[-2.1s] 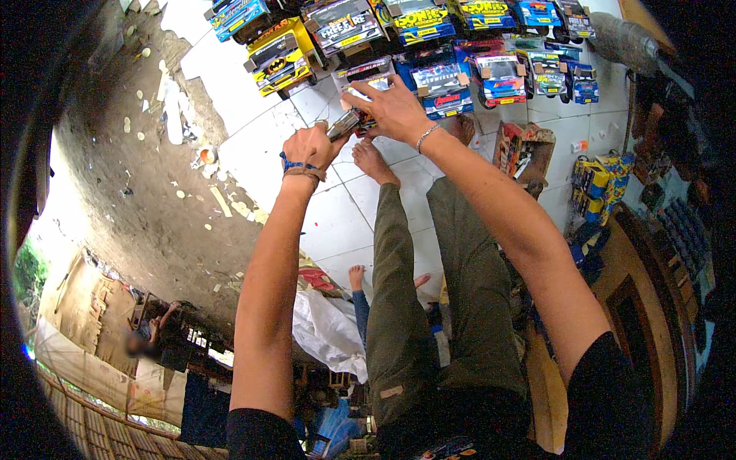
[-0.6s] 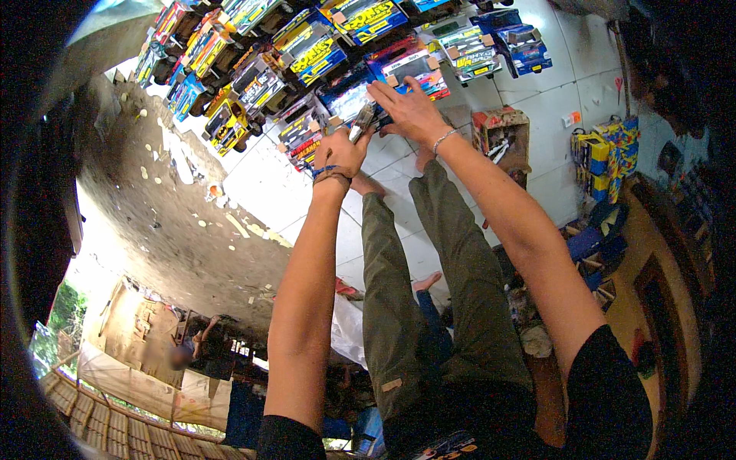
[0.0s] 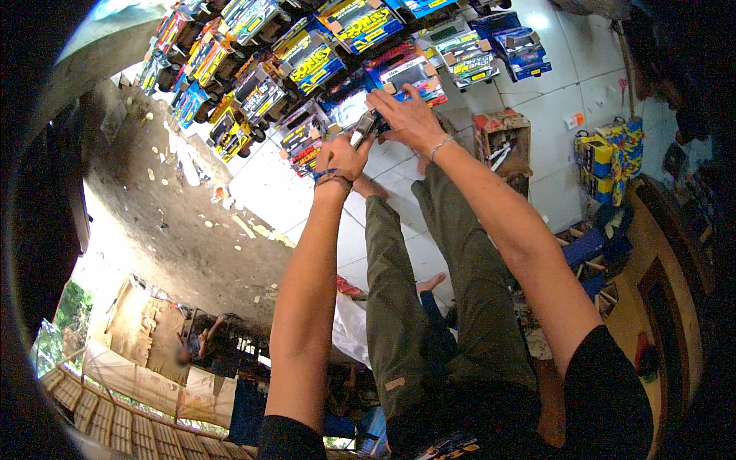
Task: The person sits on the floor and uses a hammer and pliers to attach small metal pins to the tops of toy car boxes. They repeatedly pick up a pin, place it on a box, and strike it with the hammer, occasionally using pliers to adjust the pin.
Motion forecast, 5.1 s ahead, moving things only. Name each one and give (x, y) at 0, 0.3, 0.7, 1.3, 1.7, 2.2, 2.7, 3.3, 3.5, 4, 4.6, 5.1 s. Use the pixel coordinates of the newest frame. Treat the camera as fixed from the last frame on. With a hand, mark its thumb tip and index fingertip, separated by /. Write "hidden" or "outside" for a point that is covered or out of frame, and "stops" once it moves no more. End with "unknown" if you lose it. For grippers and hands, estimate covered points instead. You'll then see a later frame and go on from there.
metal staple gun: (362, 128) (363, 128) (366, 128) (364, 136) (338, 154) (344, 148) (345, 148) (347, 145) (348, 145) (350, 146) (351, 143) (360, 166)
left hand: (374, 138)/(351, 140) (376, 138)/(350, 140) (380, 135)/(352, 146) (372, 148)/(352, 148) (346, 163)/(328, 158) (350, 159)/(331, 159) (351, 156)/(331, 161) (353, 157)/(332, 158) (351, 158)/(332, 162) (352, 158)/(332, 159) (353, 152)/(332, 150) (364, 175)/(342, 166)
right hand: (385, 135)/(370, 99) (385, 136)/(371, 100) (387, 135)/(372, 102) (391, 135)/(369, 96) (375, 145)/(331, 112) (365, 129)/(325, 120) (368, 141)/(325, 118) (368, 141)/(327, 119) (369, 142)/(329, 119) (362, 129)/(328, 119) (359, 118)/(329, 120) (382, 133)/(353, 85)

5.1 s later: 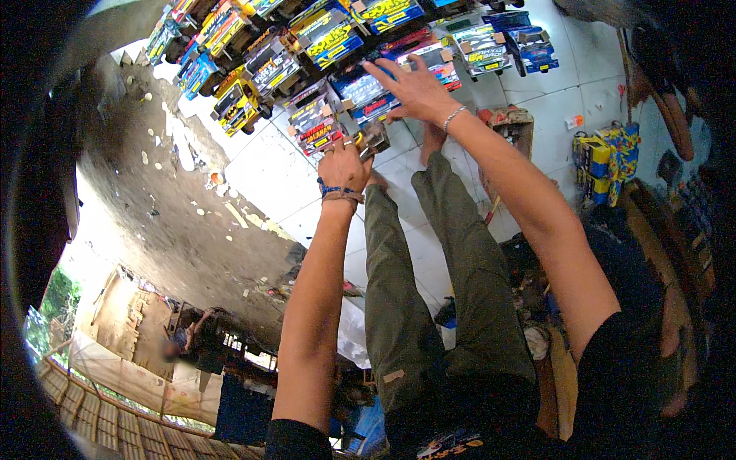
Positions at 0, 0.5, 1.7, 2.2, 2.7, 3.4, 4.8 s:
metal staple gun: (369, 147) (421, 96) (430, 83) (428, 84) (429, 84) (398, 102) (402, 101)
left hand: (372, 157)/(351, 146) (424, 111)/(399, 102) (442, 92)/(411, 96) (440, 96)/(410, 97) (436, 96)/(409, 98) (409, 114)/(386, 111) (408, 112)/(384, 107)
right hand: (393, 116)/(369, 64) (454, 94)/(438, 46) (447, 89)/(434, 53) (447, 87)/(436, 53) (449, 91)/(436, 54) (435, 97)/(414, 53) (425, 79)/(394, 67)

